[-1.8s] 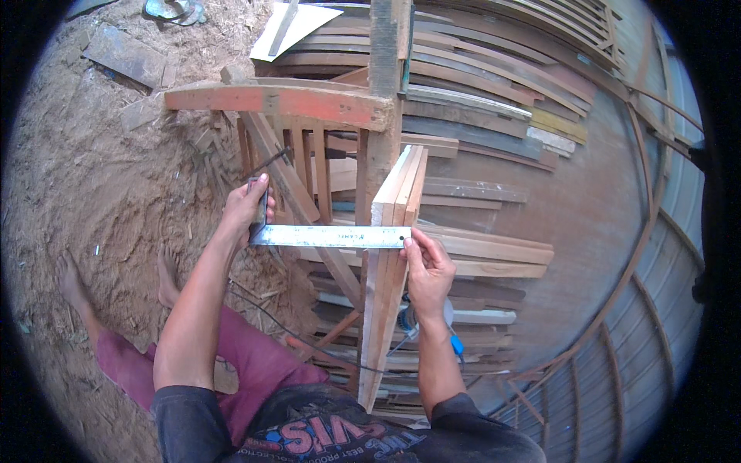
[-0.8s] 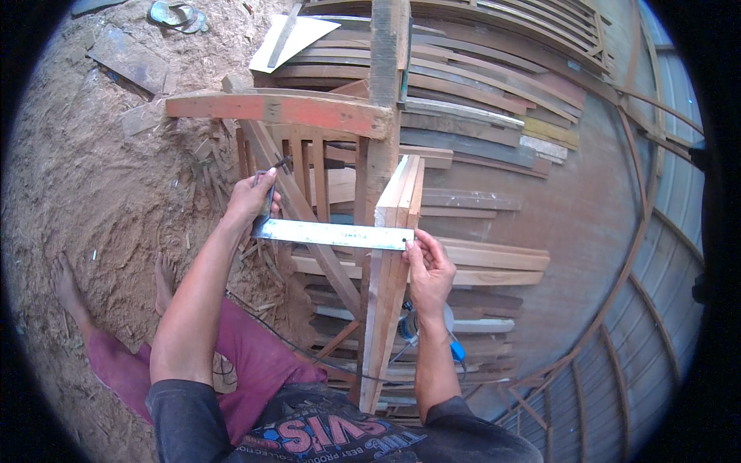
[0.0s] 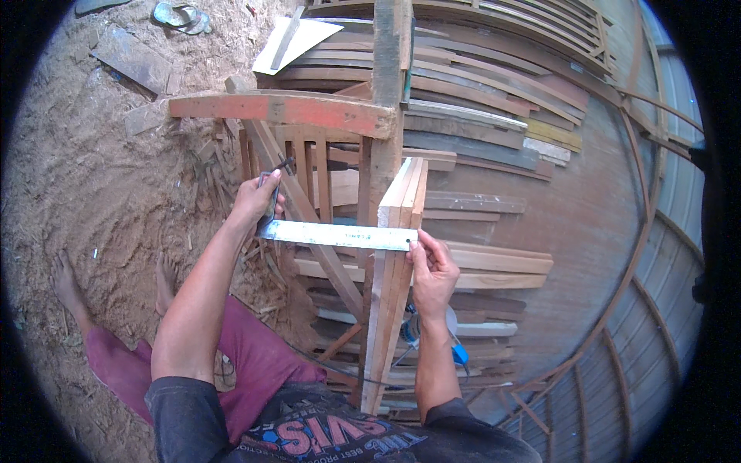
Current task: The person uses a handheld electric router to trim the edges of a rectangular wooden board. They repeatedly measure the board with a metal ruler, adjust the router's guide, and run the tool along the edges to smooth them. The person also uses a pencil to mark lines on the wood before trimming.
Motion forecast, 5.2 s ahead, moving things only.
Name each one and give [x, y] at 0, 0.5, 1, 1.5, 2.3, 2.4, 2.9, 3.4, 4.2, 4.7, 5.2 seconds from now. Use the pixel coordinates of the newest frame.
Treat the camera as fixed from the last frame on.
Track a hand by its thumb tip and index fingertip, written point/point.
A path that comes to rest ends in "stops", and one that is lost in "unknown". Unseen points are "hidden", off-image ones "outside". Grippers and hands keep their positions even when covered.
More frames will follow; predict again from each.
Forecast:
metal try square with dark handle: [332, 235] [264, 345] [390, 306] [402, 266] hidden hidden hidden hidden hidden hidden hidden
left hand: [279, 171]/[278, 191] [206, 276]/[205, 291] [329, 256]/[307, 229] [379, 183]/[362, 189] [164, 333]/[162, 336] [164, 328]/[163, 332] [166, 324]/[167, 328] [167, 320]/[168, 325] [168, 324]/[169, 327] [168, 324]/[169, 328] [166, 317]/[167, 322]
right hand: [415, 244]/[418, 231] [326, 354]/[329, 325] [389, 341]/[392, 327] [395, 291]/[393, 289] [408, 238]/[424, 212] [409, 240]/[422, 219] [427, 219]/[427, 218] [427, 222]/[427, 221] [422, 221]/[425, 219] [417, 230]/[427, 218] [401, 247]/[419, 228]

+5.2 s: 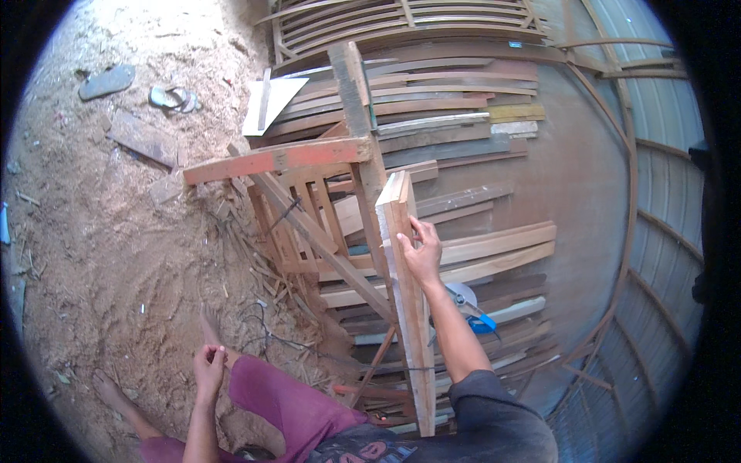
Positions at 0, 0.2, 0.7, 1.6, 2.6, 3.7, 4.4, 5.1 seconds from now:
metal try square with dark handle: hidden hidden hidden [416, 237] [445, 315] [419, 235] [418, 233] [413, 236]
left hand: [221, 347]/[222, 352] [217, 343]/[219, 348] [212, 341]/[213, 346] [182, 408]/[184, 412] [349, 303]/[343, 314] [286, 266]/[286, 281] [265, 265]/[270, 283] [250, 263]/[255, 279]
right hand: [402, 237]/[411, 219] [400, 238]/[410, 219] [396, 240]/[409, 221] [400, 252]/[411, 232] [412, 338]/[408, 327] [386, 226]/[382, 229] stops

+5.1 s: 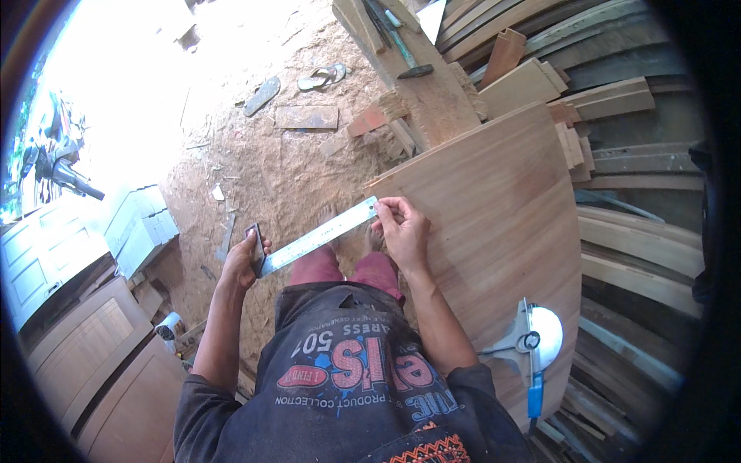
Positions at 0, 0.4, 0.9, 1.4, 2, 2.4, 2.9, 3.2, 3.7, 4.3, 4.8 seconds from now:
metal try square with dark handle: [316, 237] [315, 236] [318, 257] [364, 273] [411, 308] [410, 301] [366, 274] [338, 262] [312, 237] [313, 232] [314, 231]
left hand: [251, 229]/[259, 235] [251, 226]/[260, 232] [253, 229]/[262, 235] [311, 214]/[318, 221] [377, 189]/[365, 167] [320, 194]/[337, 209] [268, 231]/[281, 240] [263, 244]/[279, 253] [251, 242]/[263, 251] [253, 234]/[262, 245] [254, 231]/[263, 242]
right hand: [379, 204]/[379, 205] [379, 202]/[379, 205] [389, 229]/[389, 232] [421, 279]/[441, 268] [395, 290]/[409, 293] [372, 284]/[388, 280] [445, 242]/[455, 235] [412, 235]/[408, 229] [380, 210]/[380, 210] stops

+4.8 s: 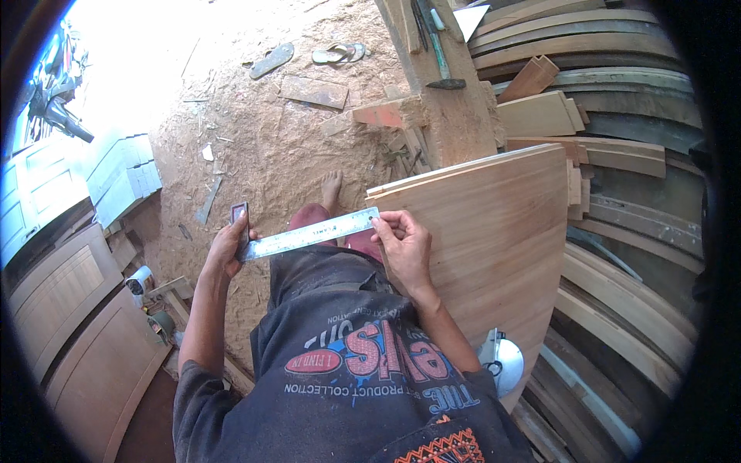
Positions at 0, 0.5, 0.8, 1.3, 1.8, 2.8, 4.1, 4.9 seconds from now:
metal try square with dark handle: [309, 235] [308, 233] [308, 232] [308, 233] [309, 233] [307, 228] [433, 259] [431, 279]
left hand: [242, 211]/[249, 224] [242, 211]/[248, 222] [242, 212]/[247, 223] [244, 214]/[248, 224] [244, 214]/[250, 222] [243, 208]/[248, 219] [406, 62]/[419, 43] [399, 33]/[404, 25]
right hand: [377, 221]/[378, 218] [376, 220]/[377, 217] [376, 220]/[377, 218] [377, 219]/[377, 217] [376, 219]/[377, 216] [376, 215]/[378, 214] [428, 283]/[444, 280] [424, 295]/[444, 298]

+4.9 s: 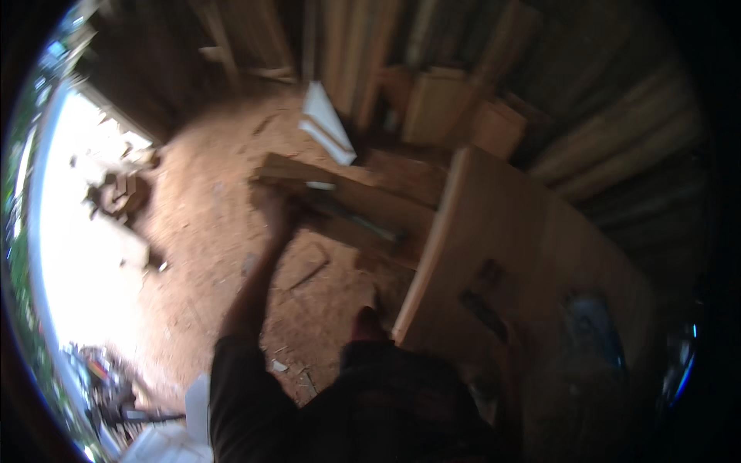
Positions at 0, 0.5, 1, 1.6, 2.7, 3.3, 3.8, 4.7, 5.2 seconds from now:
metal try square with dark handle: [489, 318] [489, 321] [474, 310] stops
blue electric router with metal guide: [591, 332] [591, 332] [591, 332] [588, 312] [596, 339] [588, 329] stops
small thin metal key tool: hidden [253, 184] [520, 347] hidden hidden hidden hidden hidden hidden
left hand: [298, 206]/[294, 196] [268, 179]/[265, 173] [515, 351]/[516, 341] [535, 343]/[531, 344] [555, 358]/[556, 354] stops
right hand: [493, 335]/[507, 322] [496, 341]/[510, 328] [522, 358]/[541, 339] [606, 335]/[606, 337] [546, 359]/[540, 352] [549, 343]/[542, 349] [556, 345]/[548, 354] [552, 355]/[542, 342] [545, 348]/[540, 343]

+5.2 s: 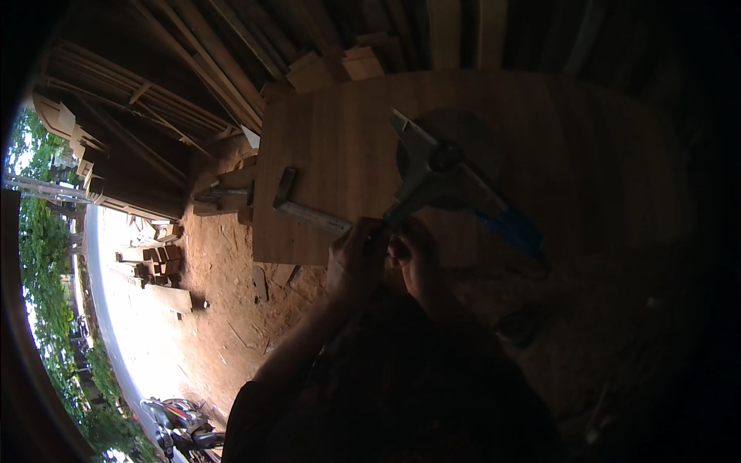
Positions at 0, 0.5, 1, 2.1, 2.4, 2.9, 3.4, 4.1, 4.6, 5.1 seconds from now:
left hand: [385, 233]/[381, 228] [386, 232]/[383, 227] [388, 232]/[384, 228] [388, 231]/[384, 227] [388, 232]/[385, 228] [381, 232]/[381, 212] [384, 233]/[381, 213] [387, 233]/[384, 216] [392, 236]/[390, 215] [404, 255]/[396, 210]
right hand: [401, 227]/[394, 224] [413, 216]/[409, 229] [414, 218]/[408, 223] [411, 214]/[408, 227] [418, 240]/[414, 239] [408, 238]/[410, 236] [403, 226]/[392, 220] [401, 228]/[394, 222] [417, 218]/[421, 231] [423, 235]/[421, 240]

